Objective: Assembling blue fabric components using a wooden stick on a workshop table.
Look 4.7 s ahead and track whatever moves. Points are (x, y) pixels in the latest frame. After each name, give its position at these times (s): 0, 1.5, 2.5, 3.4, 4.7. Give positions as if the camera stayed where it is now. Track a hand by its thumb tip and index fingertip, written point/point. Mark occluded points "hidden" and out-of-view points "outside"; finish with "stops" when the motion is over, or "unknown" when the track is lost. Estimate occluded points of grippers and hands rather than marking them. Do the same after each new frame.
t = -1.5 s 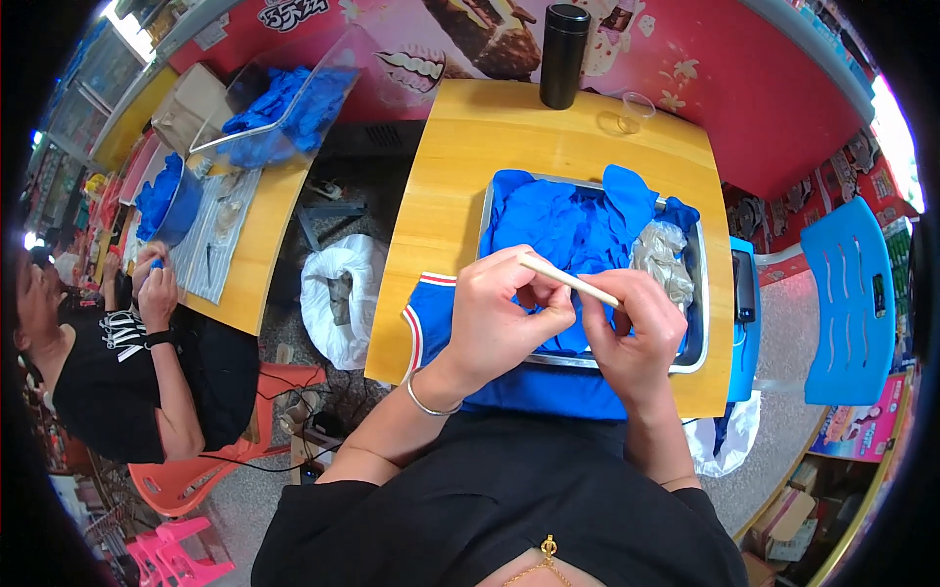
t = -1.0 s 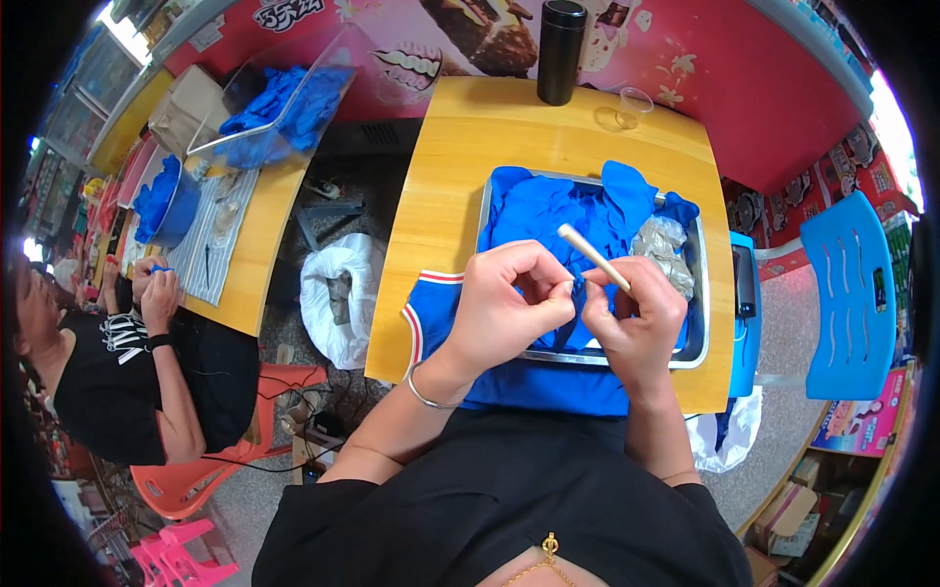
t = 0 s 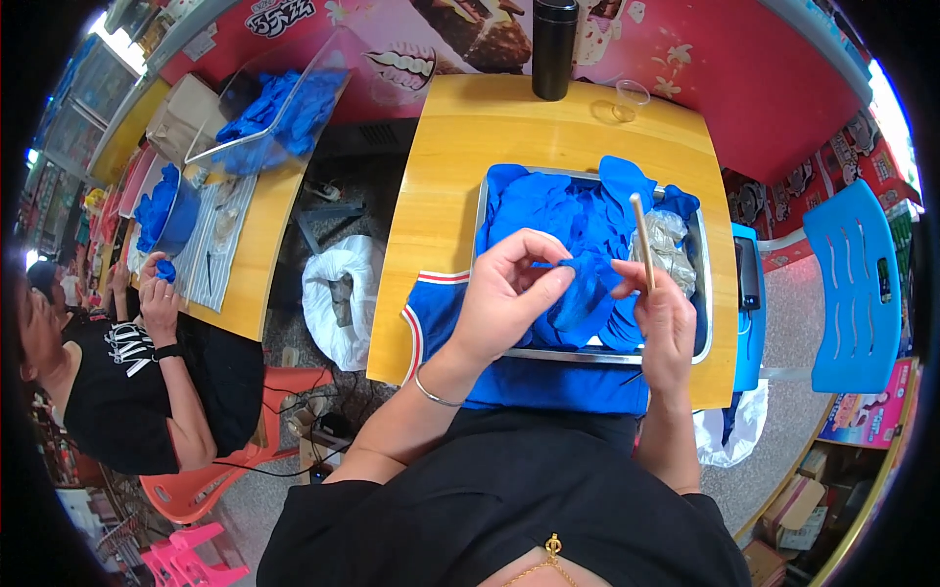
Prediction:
wooden stick: (643, 247) (610, 312) hidden hidden hidden
blue fabric piece: (582, 298) (578, 325) (579, 334) (588, 339) (571, 346)
left hand: (571, 270)/(565, 258) (592, 284)/(594, 267) (596, 306)/(611, 275) (614, 314)/(625, 277) (588, 310)/(607, 259)
right hand: (637, 283)/(627, 269) (614, 321)/(608, 299) (600, 340)/(593, 325) (607, 339)/(605, 328) (601, 340)/(596, 324)

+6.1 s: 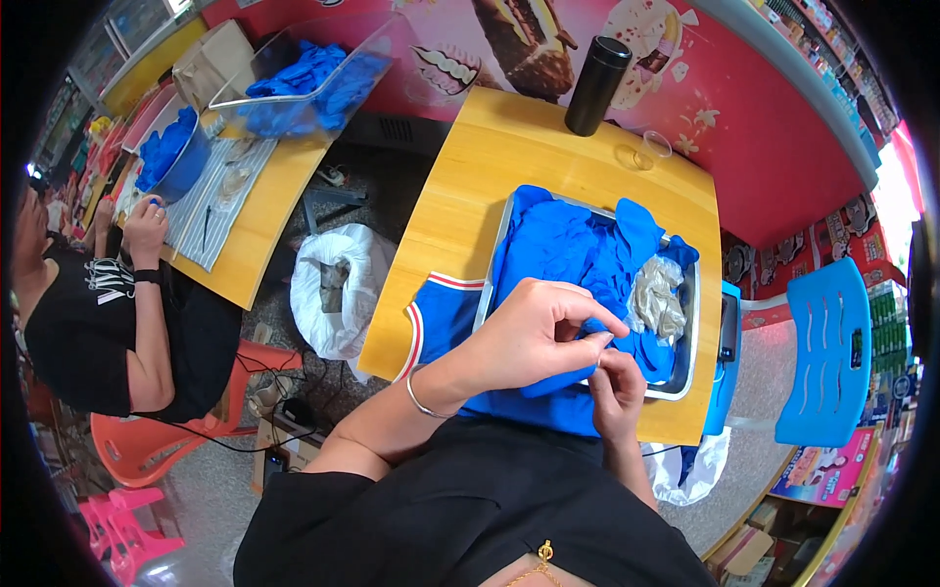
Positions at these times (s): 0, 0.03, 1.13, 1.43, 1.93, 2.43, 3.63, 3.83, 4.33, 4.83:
wooden stick: (601, 358) (599, 358) (591, 358) (589, 358) (590, 346) (585, 353) (586, 348) (581, 353) (581, 368) (584, 353)
blue fabric piece: (573, 373) (572, 373) (565, 357) (559, 328) (561, 312) (562, 319) (568, 330) (568, 328) (574, 333) (571, 321)
left hand: (605, 338)/(622, 329) (604, 339)/(621, 331) (593, 337)/(610, 324) (569, 298)/(589, 279) (552, 312)/(563, 266) (551, 315)/(563, 292) (562, 325)/(581, 300) (561, 326)/(581, 302) (562, 319)/(586, 310) (557, 308)/(579, 303)
right hand: (594, 364)/(593, 351) (595, 364)/(594, 350) (589, 370)/(580, 360) (589, 366)/(581, 356) (598, 356)/(596, 340) (589, 365)/(585, 352) (596, 353)/(591, 337) (587, 357)/(578, 345) (585, 373)/(571, 366) (592, 358)/(582, 347)

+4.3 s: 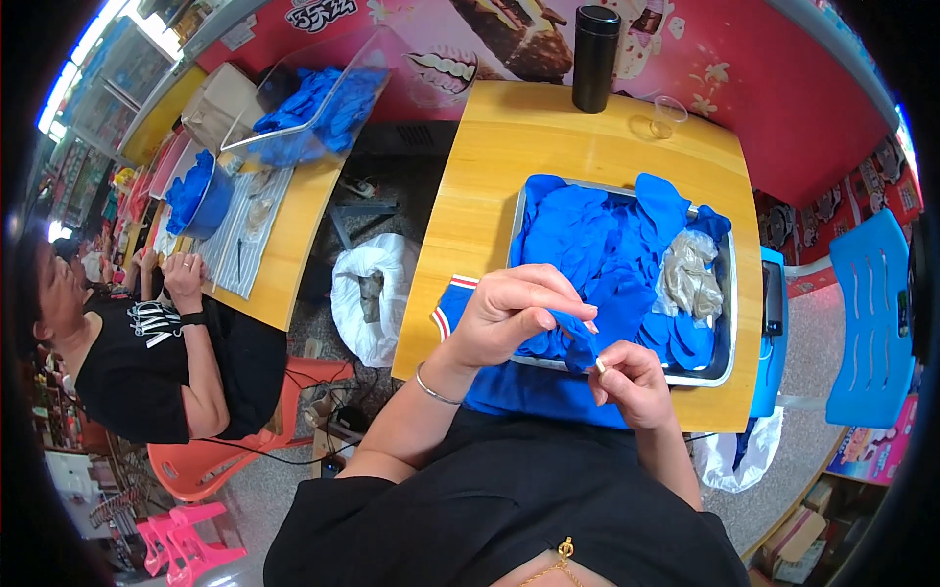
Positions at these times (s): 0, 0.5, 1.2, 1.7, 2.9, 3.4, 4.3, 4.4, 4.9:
wooden stick: (601, 365) (604, 349) (598, 353) (610, 339) (651, 329) (633, 336) (633, 327) (633, 324) (625, 336)
blue fabric piece: (576, 335) (572, 321) (567, 321) (568, 316) (582, 308) (615, 295) (617, 287) (616, 287) (608, 301)
left hand: (558, 322)/(590, 308) (555, 309)/(581, 301) (556, 326)/(561, 311) (561, 325)/(568, 309) (600, 299)/(609, 278) (606, 303)/(617, 273) (602, 278)/(617, 266) (601, 279)/(614, 264) (602, 299)/(613, 273)
right hand: (605, 370)/(591, 363) (613, 353)/(601, 342) (605, 362)/(595, 351) (614, 348)/(606, 343) (650, 338)/(647, 332) (642, 341)/(636, 332) (633, 337)/(628, 326) (636, 332)/(634, 320) (632, 339)/(629, 330)

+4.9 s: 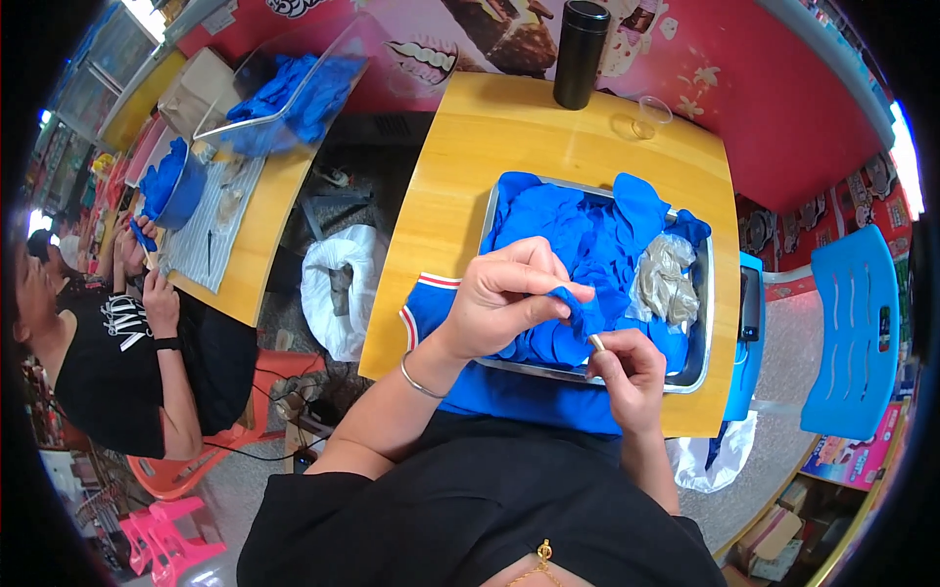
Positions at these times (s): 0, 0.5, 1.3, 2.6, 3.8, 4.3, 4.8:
wooden stick: (596, 343) (606, 334) (599, 341) (609, 325) (601, 322) hidden hidden
blue fabric piece: (579, 311) (588, 300) (575, 312) (576, 307) (563, 312) (559, 319) (551, 319)
left hand: (572, 308)/(585, 283) (577, 301)/(585, 266) (576, 332)/(584, 302) (575, 277)/(582, 262) (561, 278)/(570, 254) (556, 267)/(557, 259) (544, 269)/(544, 262)
right hand: (604, 346)/(600, 337) (607, 343)/(606, 331) (602, 345)/(597, 334) (607, 332)/(602, 320) (601, 328)/(603, 315) (593, 338)/(587, 322) (586, 339)/(579, 324)

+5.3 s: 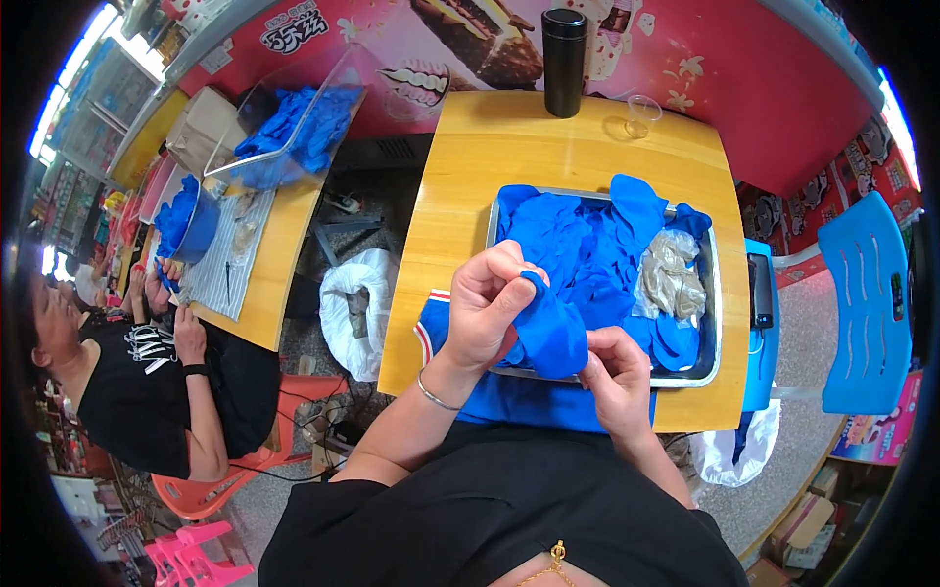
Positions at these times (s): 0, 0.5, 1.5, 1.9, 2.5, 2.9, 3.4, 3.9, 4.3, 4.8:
wooden stick: hidden hidden hidden hidden hidden (669, 417) (585, 358) (672, 270) (674, 260) (652, 256)
blue fabric piece: (551, 330) (562, 335) (559, 348) (547, 377) (562, 476) (509, 453) (552, 384) (537, 315) (528, 322) (523, 319)
small clear plastic bag of beige filling: (674, 286) (674, 286) (674, 286) (674, 286) (674, 286) (674, 286) (674, 286) (674, 286) (657, 283) (660, 299)
left hand: (535, 280)/(531, 284) (559, 299)/(554, 283) (556, 306)/(578, 295) (530, 319)/(565, 316) (564, 473)/(582, 450) (504, 404)/(524, 390) (558, 354)/(556, 351) (518, 274)/(523, 263) (512, 293)/(508, 274) (579, 309)/(567, 257)
right hand: (584, 348)/(577, 336) (602, 344)/(595, 330) (590, 360)/(580, 349) (571, 386)/(562, 378) (596, 442)/(593, 437) (637, 411)/(630, 393) (567, 385)/(574, 378) (669, 311)/(674, 281) (661, 288)/(670, 268) (686, 273)/(690, 269)

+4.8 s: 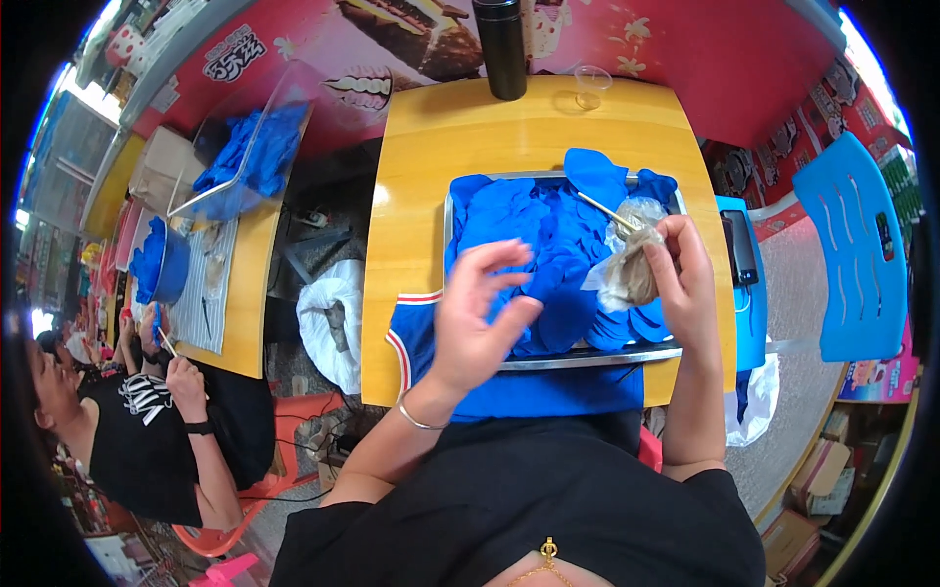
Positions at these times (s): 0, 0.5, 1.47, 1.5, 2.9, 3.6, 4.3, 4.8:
blue fabric piece: (488, 314) (477, 312) (477, 312) (477, 312) (477, 312) (477, 312) (445, 290) (487, 321)
small clear plastic bag of beige filling: (629, 273) (571, 308) (621, 306) (601, 303) (624, 317) (594, 364) (619, 339) (617, 336)
left hand: (540, 297)/(520, 244) (573, 307)/(587, 288) (544, 276)/(592, 264) (550, 278)/(592, 264) (616, 290)/(635, 284) (615, 342)/(614, 331) (477, 292)/(433, 257) (486, 319)/(473, 296)
right hand: (652, 242)/(656, 238) (592, 298)/(591, 259) (606, 261)/(611, 247) (604, 261)/(609, 248) (633, 261)/(626, 255) (597, 389)/(593, 339) (605, 348)/(597, 334) (598, 339)/(592, 326)

